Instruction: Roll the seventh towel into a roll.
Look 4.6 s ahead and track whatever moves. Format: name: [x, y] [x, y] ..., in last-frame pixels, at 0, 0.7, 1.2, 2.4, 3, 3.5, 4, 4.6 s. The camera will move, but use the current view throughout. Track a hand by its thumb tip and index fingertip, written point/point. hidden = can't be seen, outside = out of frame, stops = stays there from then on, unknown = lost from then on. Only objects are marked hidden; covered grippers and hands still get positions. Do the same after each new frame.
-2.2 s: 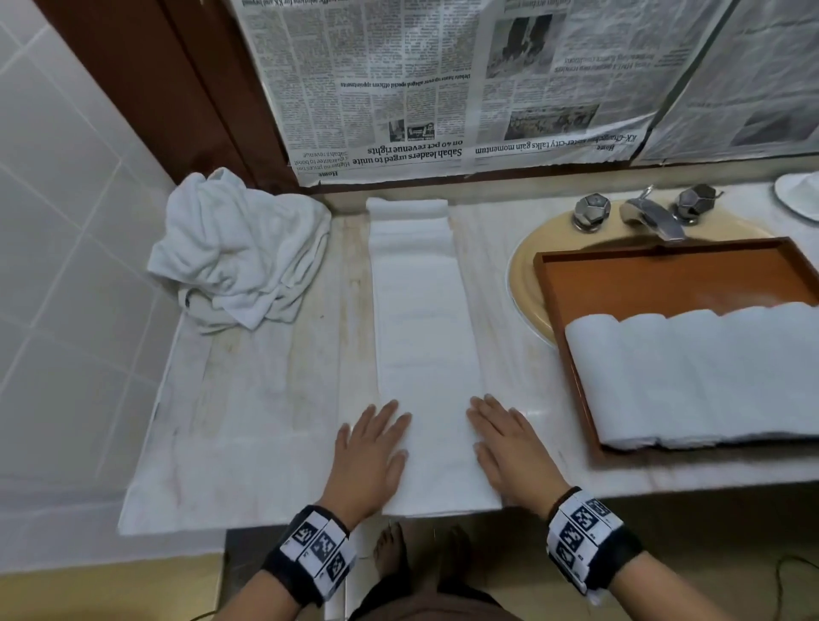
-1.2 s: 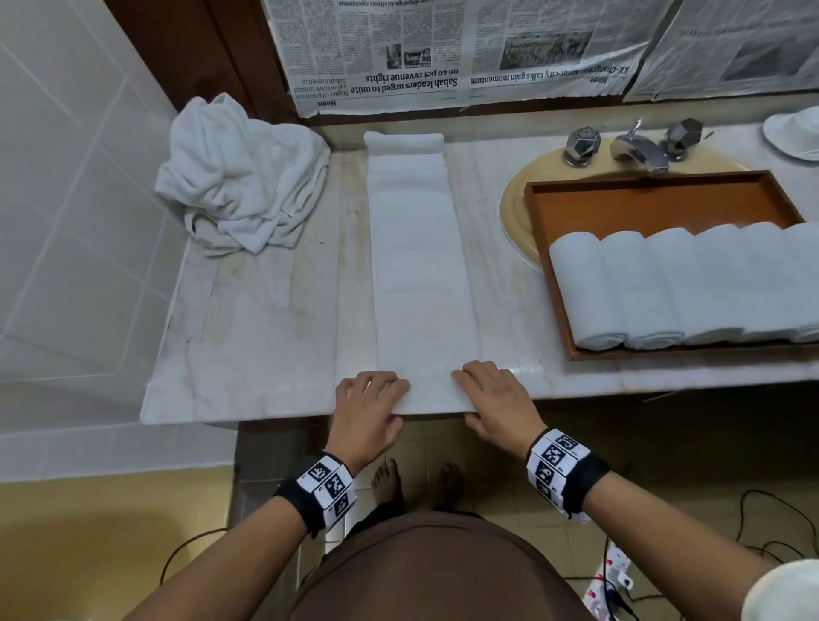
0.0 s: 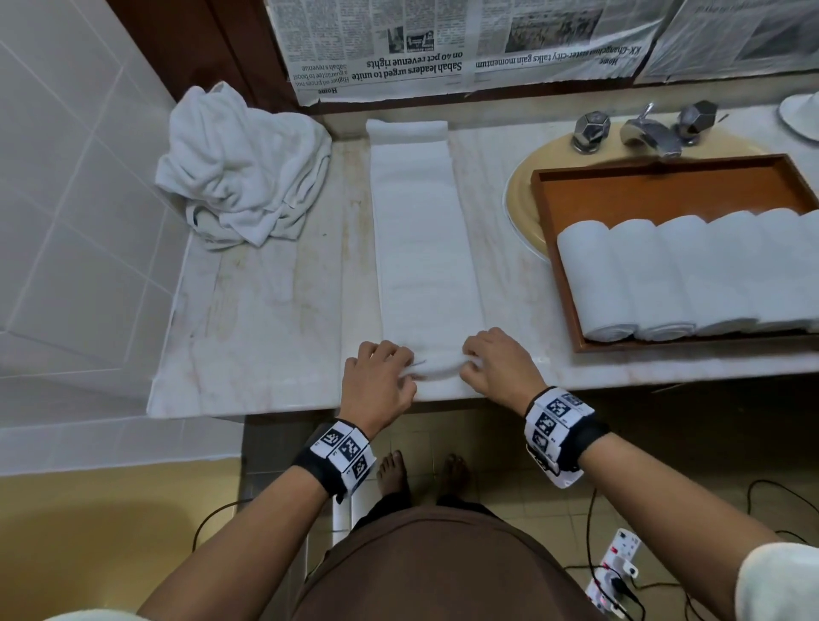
left hand: [410, 381]/[407, 366] [398, 343]/[389, 335] [399, 349]/[399, 338] [389, 322]/[387, 316] [382, 312]/[385, 308] [402, 323]/[395, 311] [398, 308]/[392, 290] [417, 342]/[407, 302]
right hand: [468, 368]/[472, 361] [469, 373]/[473, 351] [464, 338]/[460, 326] [458, 312]/[469, 308] [453, 342]/[456, 322] [450, 321]/[458, 306] [449, 309]/[453, 311] [449, 319]/[451, 313]

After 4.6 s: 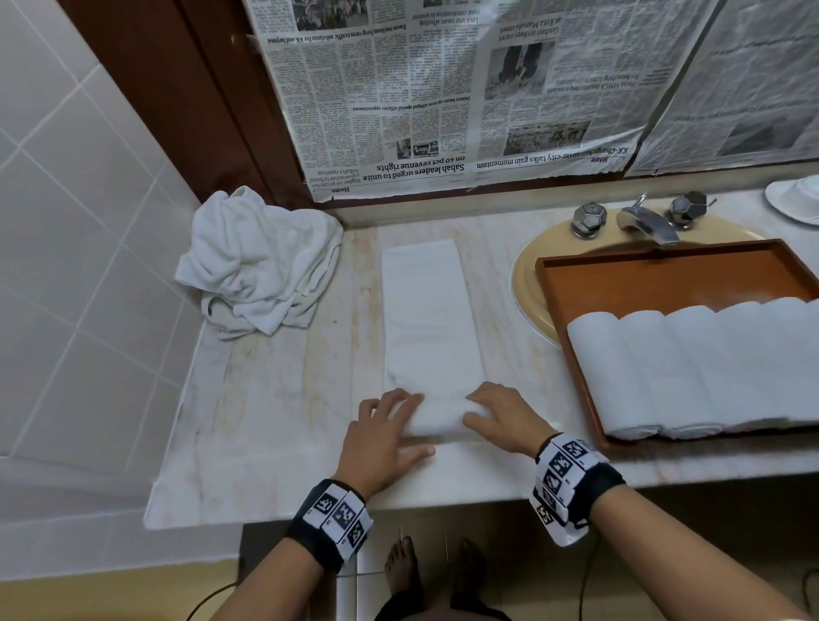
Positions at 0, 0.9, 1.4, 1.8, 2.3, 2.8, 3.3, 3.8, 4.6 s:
white hand towel: [429, 348] [433, 353] [429, 348] [432, 355] [430, 360] [435, 376] [428, 366] [433, 386] [431, 381]
left hand: [431, 442]/[419, 396] [427, 430]/[403, 409] [410, 390]/[396, 412] [432, 426]/[415, 392] [424, 410]/[407, 394] [425, 430]/[410, 399] [427, 413]/[410, 385] [434, 441]/[411, 405] [428, 425]/[416, 388]
right hand: [463, 415]/[464, 405] [461, 416]/[458, 403] [457, 418]/[458, 388] [456, 407]/[455, 397] [455, 437]/[460, 395] [459, 414]/[457, 404] [449, 419]/[453, 385] [457, 398]/[464, 392] [445, 419]/[454, 380]

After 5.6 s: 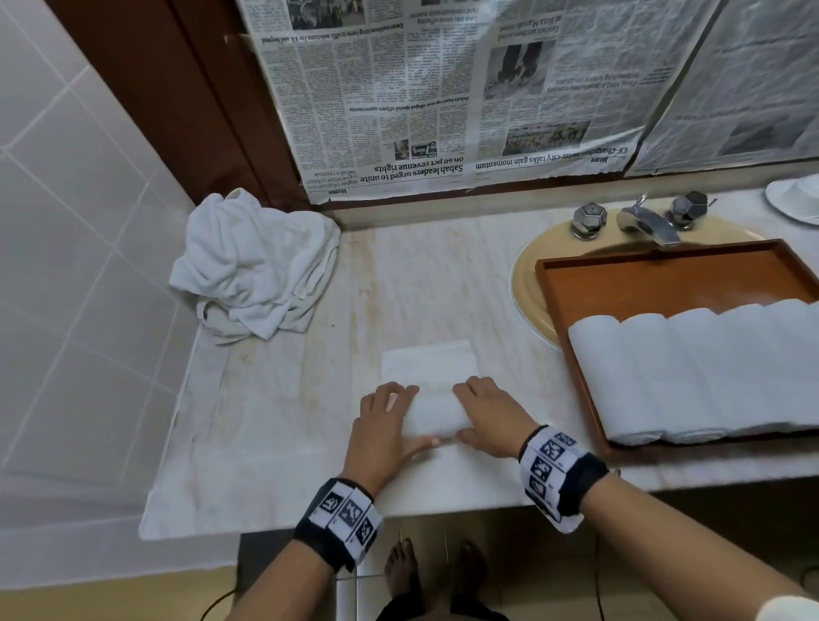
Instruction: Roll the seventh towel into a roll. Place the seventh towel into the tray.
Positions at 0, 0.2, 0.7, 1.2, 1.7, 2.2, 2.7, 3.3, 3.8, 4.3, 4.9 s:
white hand towel: [433, 398] [433, 408] [437, 409] [434, 407] [435, 412] [436, 436] [531, 349] [611, 297] [609, 309] [602, 306] [620, 301]
left hand: [441, 438]/[416, 389] [431, 444]/[415, 393] [434, 448]/[425, 389] [434, 439]/[416, 377] [435, 445]/[418, 403] [426, 466]/[413, 430] [520, 361]/[508, 326] [631, 297]/[606, 284] [618, 301]/[609, 293] [577, 289]/[562, 274] [354, 325]/[348, 306]
right hand: [458, 429]/[455, 392] [458, 437]/[458, 399] [446, 435]/[449, 402] [449, 432]/[447, 385] [443, 434]/[447, 407] [438, 452]/[458, 432] [559, 363]/[552, 327] [651, 301]/[633, 273] [656, 295]/[630, 284] [642, 288]/[631, 263] [400, 321]/[410, 282]

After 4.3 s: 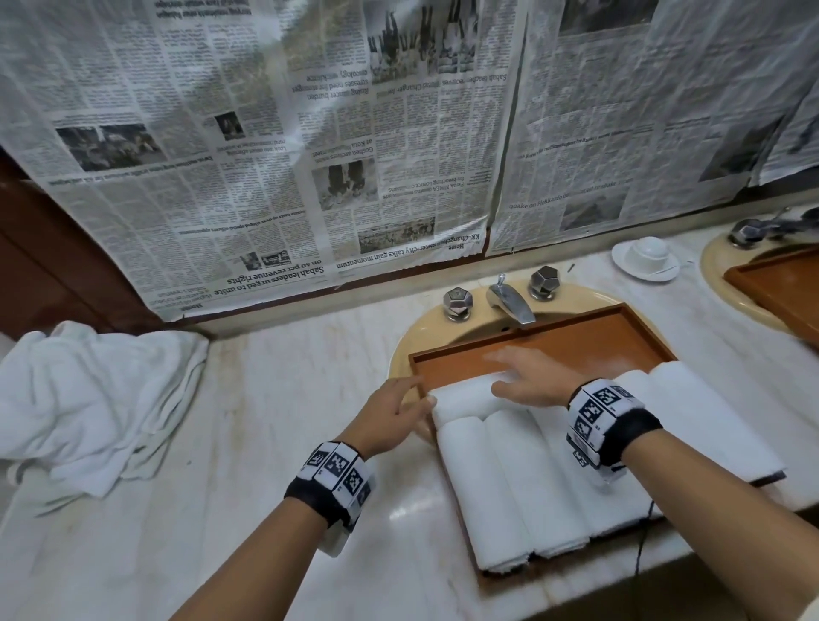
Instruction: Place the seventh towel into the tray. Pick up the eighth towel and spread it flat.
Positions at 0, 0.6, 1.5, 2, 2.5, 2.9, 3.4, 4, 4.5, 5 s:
white hand towel: [471, 398] [488, 393] stops
white hand towel with small label: [96, 394] [96, 394] [111, 397] [109, 398] [90, 451] [153, 594] [215, 578] outside outside outside
left hand: [430, 395]/[422, 375] [179, 483]/[183, 453] [53, 408]/[42, 383] [30, 416]/[27, 389] [22, 545]/[11, 522] outside [180, 567]/[181, 532] [220, 569]/[247, 531] outside outside
right hand: [493, 386]/[485, 355] [226, 475]/[249, 417] [139, 392]/[159, 363] [160, 361]/[156, 362] [165, 393]/[155, 383] [198, 496]/[184, 492] [262, 525]/[286, 514] outside outside outside

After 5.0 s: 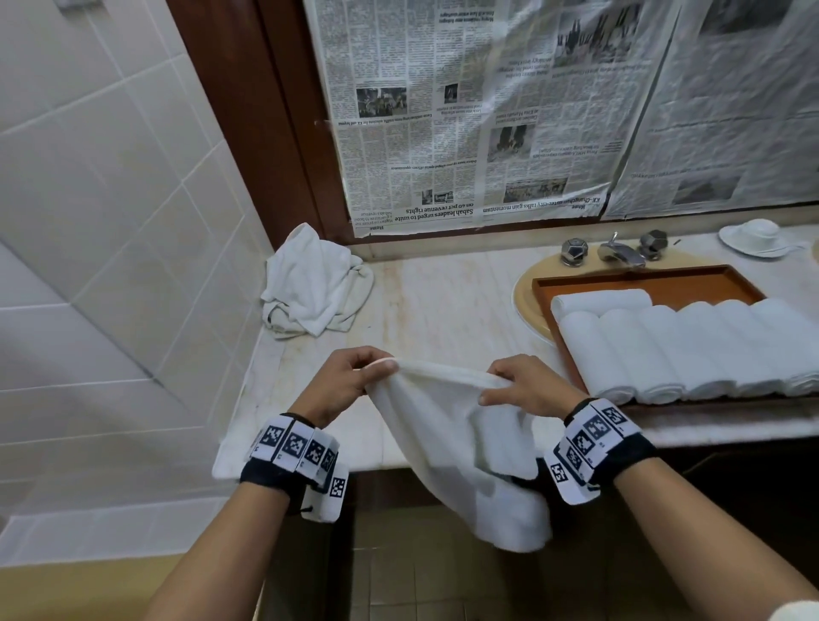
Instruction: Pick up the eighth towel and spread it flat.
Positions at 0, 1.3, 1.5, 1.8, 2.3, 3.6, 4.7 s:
white hand towel with small label: [463, 446] [446, 418] [446, 404] [447, 395] [445, 387] [445, 396] [445, 396]
left hand: [395, 361]/[394, 366] [354, 333]/[357, 336] [354, 314]/[356, 318] [357, 292]/[359, 294] [367, 283]/[370, 285] [409, 288]/[407, 277] [419, 332]/[412, 321]
right hand: [480, 401]/[494, 396] [529, 318]/[531, 324] [524, 299]/[522, 306] [508, 276]/[507, 279] [488, 274]/[490, 273] [453, 290]/[454, 276] [451, 331]/[453, 314]

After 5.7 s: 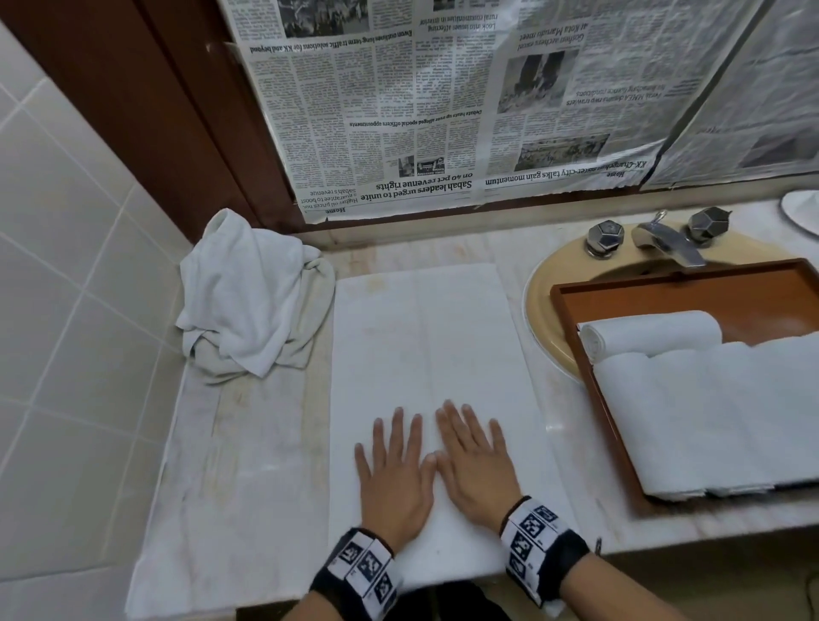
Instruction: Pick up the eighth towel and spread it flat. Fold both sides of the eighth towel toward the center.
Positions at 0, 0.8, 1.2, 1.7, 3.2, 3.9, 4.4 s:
white hand towel with small label: [435, 416] [435, 416] [435, 416] [431, 412] [405, 391] [406, 382] [406, 382]
left hand: [428, 453]/[414, 414] [393, 435]/[383, 405] [467, 333]/[471, 310] [499, 300]/[505, 301] [360, 304]/[354, 298] [358, 295]/[354, 292] [377, 297]/[373, 278]
right hand: [442, 456]/[447, 429] [522, 418]/[533, 404] [519, 363]/[528, 363] [519, 357]/[524, 362] [363, 362]/[368, 363] [388, 306]/[391, 284] [385, 309]/[387, 284]

